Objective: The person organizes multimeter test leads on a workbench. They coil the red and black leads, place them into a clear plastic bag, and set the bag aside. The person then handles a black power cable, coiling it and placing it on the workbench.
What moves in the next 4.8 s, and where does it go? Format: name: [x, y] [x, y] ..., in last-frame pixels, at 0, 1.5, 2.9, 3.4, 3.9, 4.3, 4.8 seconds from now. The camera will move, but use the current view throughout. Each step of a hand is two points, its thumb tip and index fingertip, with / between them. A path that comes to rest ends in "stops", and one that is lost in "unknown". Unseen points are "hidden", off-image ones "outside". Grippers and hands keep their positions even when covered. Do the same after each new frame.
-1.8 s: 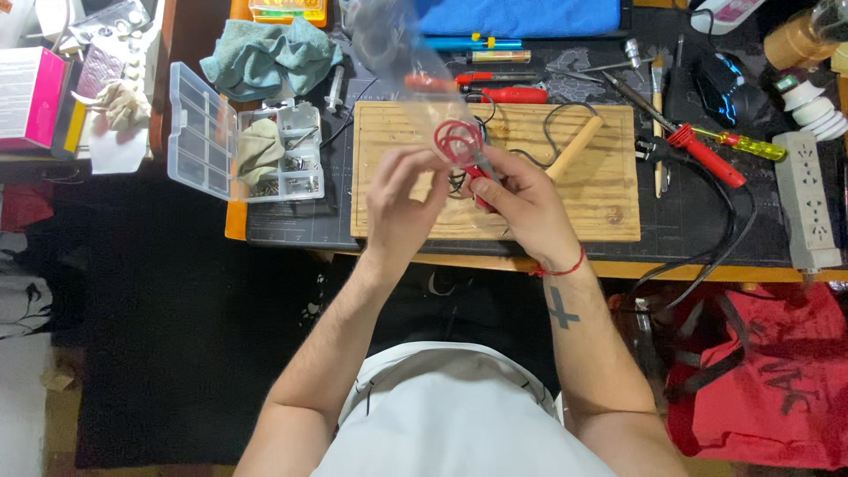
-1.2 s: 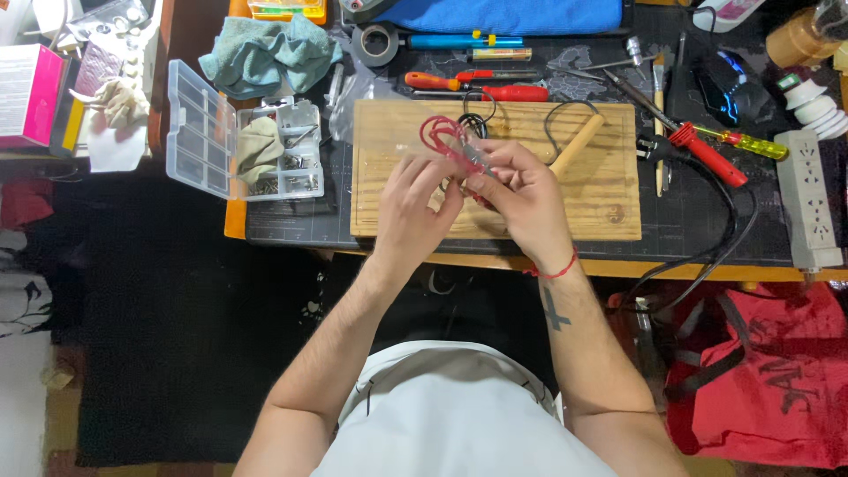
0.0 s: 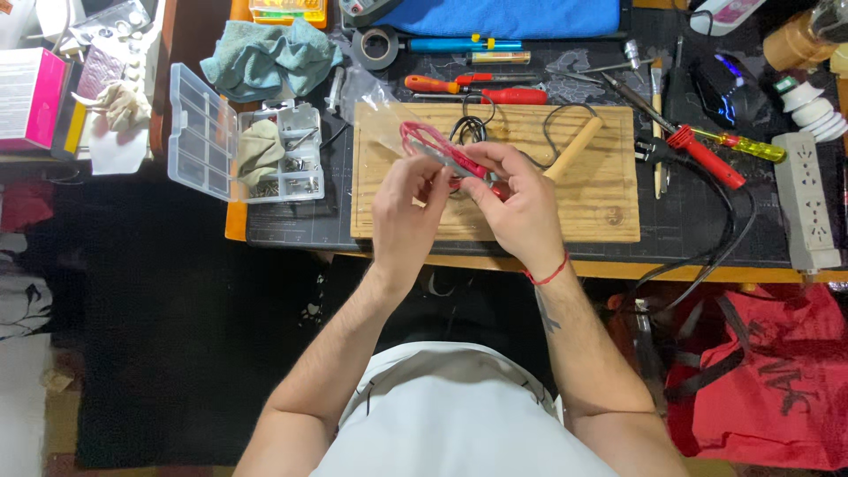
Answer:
clear plastic bag: [387, 122] [394, 152] [415, 128] [381, 153] stops
red test lead: [440, 151] [441, 175] [406, 133] [374, 167] stops
black test lead: [469, 133] [469, 133] [469, 133] [469, 133] [486, 134] [484, 143] [482, 146]
left hand: [448, 167]/[438, 170] [430, 164]/[435, 166] [416, 152]/[391, 107] [464, 179]/[460, 150] [464, 179]/[465, 149] [452, 153]/[455, 130] [439, 134]/[448, 105]
right hand: [461, 178]/[468, 144] [453, 187]/[452, 181] [503, 168]/[499, 158] [482, 174]/[490, 140] [475, 176]/[486, 175] [479, 169]/[485, 157] [482, 166]/[484, 150]

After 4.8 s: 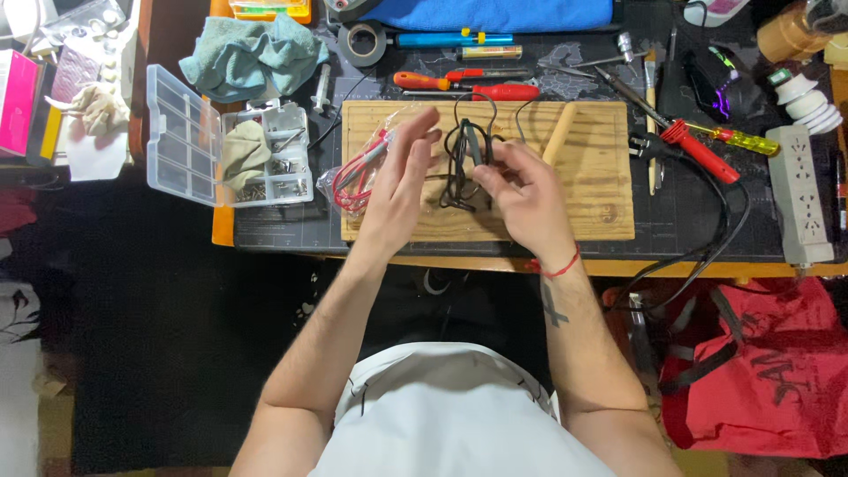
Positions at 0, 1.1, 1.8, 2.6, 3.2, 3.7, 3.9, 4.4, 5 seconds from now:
clear plastic bag: [363, 162] [363, 162] [363, 162] [363, 162] [363, 162] [363, 162] [363, 162] [363, 162] [399, 155]
red test lead: [360, 171] [360, 171] [360, 171] [360, 171] [360, 171] [360, 171] [360, 171] [360, 171] [327, 186]
black test lead: [465, 164] [449, 156] [414, 149] [410, 151] [422, 150] [430, 156] [426, 159] [418, 154] [449, 163]
left hand: [426, 138]/[434, 107] [457, 159]/[462, 145] [418, 142]/[432, 123] [422, 141]/[428, 129] [443, 144]/[448, 136] [439, 169]/[453, 141] [433, 168]/[446, 161] [435, 168]/[436, 161] [399, 166]/[394, 112]
right hand: [471, 168]/[473, 152] [471, 170]/[479, 179] [512, 140]/[541, 142] [433, 183]/[427, 184] [432, 192]/[423, 171] [434, 189]/[435, 179] [444, 177]/[434, 177] [428, 184]/[436, 131] [468, 166]/[463, 140]

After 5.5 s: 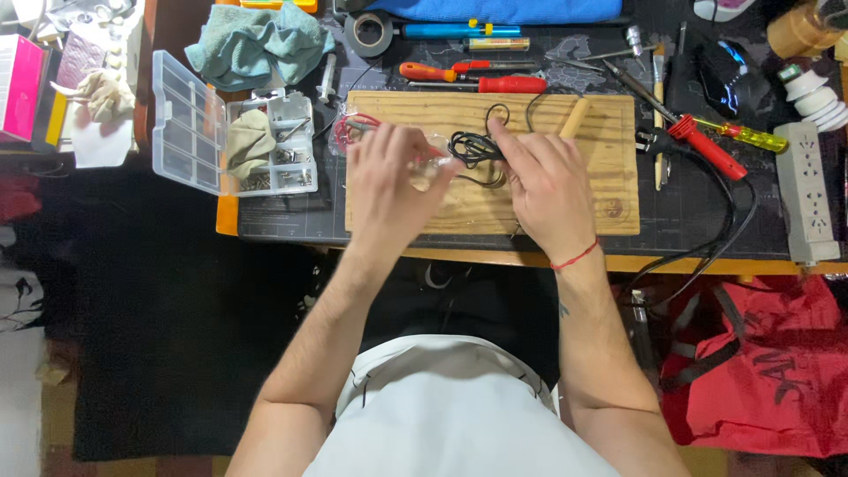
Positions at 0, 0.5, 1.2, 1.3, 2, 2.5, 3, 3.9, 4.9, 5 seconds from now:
clear plastic bag: [378, 134] [375, 137] [373, 140] [372, 140] [382, 147] [376, 161] [406, 164] [391, 166] [358, 169] [359, 170]
red test lead: [355, 129] [357, 133] [356, 140] [356, 140] [362, 149] [353, 169] [340, 160] [329, 148] [337, 179] [340, 181]
black test lead: [476, 152] [461, 163] [452, 147] [451, 147] [428, 146] [438, 156] [443, 170] [438, 164] [439, 169] [449, 168]
left hand: [455, 168]/[428, 156] [421, 163]/[425, 157] [437, 170]/[431, 151] [438, 170]/[431, 151] [453, 178]/[449, 162] [455, 186]/[457, 168] [438, 190]/[430, 138] [439, 175]/[404, 148] [440, 164]/[443, 159] [439, 165]/[444, 161]
right hand: [495, 161]/[490, 125] [489, 168]/[474, 148] [470, 163]/[464, 137] [467, 165]/[461, 138] [458, 175]/[450, 128] [455, 178]/[467, 159] [443, 177]/[440, 162] [460, 168]/[459, 154] [451, 182]/[447, 163] [453, 175]/[452, 164]

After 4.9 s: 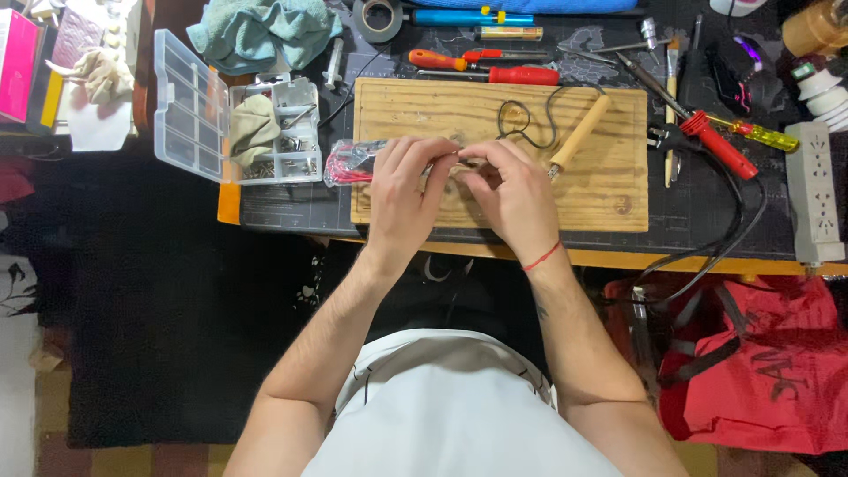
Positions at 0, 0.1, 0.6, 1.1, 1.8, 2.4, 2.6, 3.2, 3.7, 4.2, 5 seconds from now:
clear plastic bag: [371, 159] [372, 160] [369, 160] [376, 164] [431, 165] [434, 173] [431, 170] [435, 161] [467, 122] [494, 84] outside
red test lead: [350, 168] [352, 171] [350, 169] [356, 176] [408, 188] [418, 188] [412, 186] [417, 184] [446, 163] [476, 142] outside
black test lead: [450, 160] [461, 160] [446, 168] [367, 159] [427, 167] [431, 171] [423, 169] [427, 161] [458, 129] [483, 96] outside
left hand: [453, 155]/[456, 150] [452, 157]/[457, 152] [447, 162]/[452, 158] [465, 167]/[470, 164] [432, 195]/[430, 140] [424, 201]/[416, 159] [417, 196]/[414, 155] [425, 192]/[418, 146] [453, 187]/[435, 109] [407, 149]/[413, 133] [395, 158]/[405, 154]
right hand: [462, 175]/[459, 155] [464, 167]/[463, 156] [459, 169]/[463, 158] [460, 176]/[455, 170] [467, 175]/[470, 155] [478, 171]/[488, 160] [476, 191]/[478, 174] [495, 129]/[503, 140] [415, 161]/[443, 125] [476, 106]/[494, 79] outside

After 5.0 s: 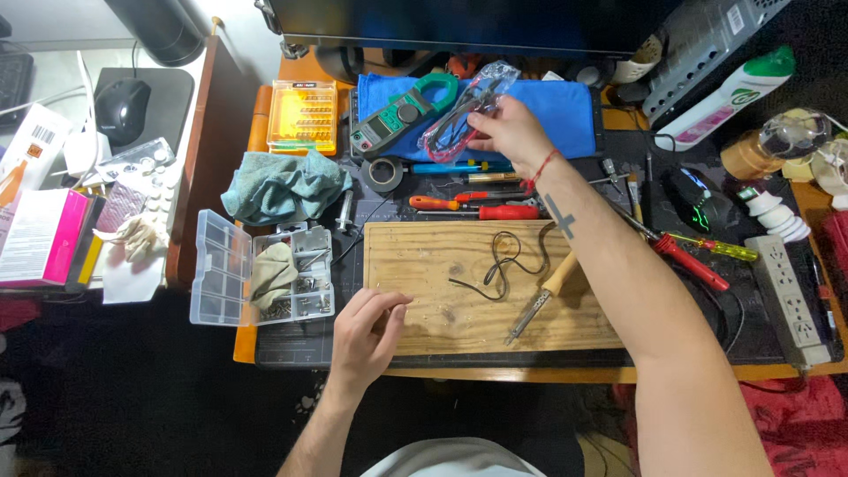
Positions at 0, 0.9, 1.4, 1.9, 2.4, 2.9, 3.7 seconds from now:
clear plastic bag: [466, 111] [466, 131] stops
wooden-handled soldering iron with black cord: [551, 286] [551, 286] [551, 286] [607, 314] [668, 313] [673, 309] [670, 302]
left hand: [403, 305]/[412, 301] [401, 308]/[413, 305] [437, 309]/[455, 298] [490, 292]/[503, 282] [499, 308]/[504, 307] [574, 306]/[579, 308] [568, 313]/[586, 321]
right hand: [469, 112]/[478, 103] [473, 210]/[475, 203] [588, 286]/[561, 270] [590, 297]/[583, 282] [611, 303]/[613, 284] [584, 303]/[593, 278] [588, 300]/[594, 272]

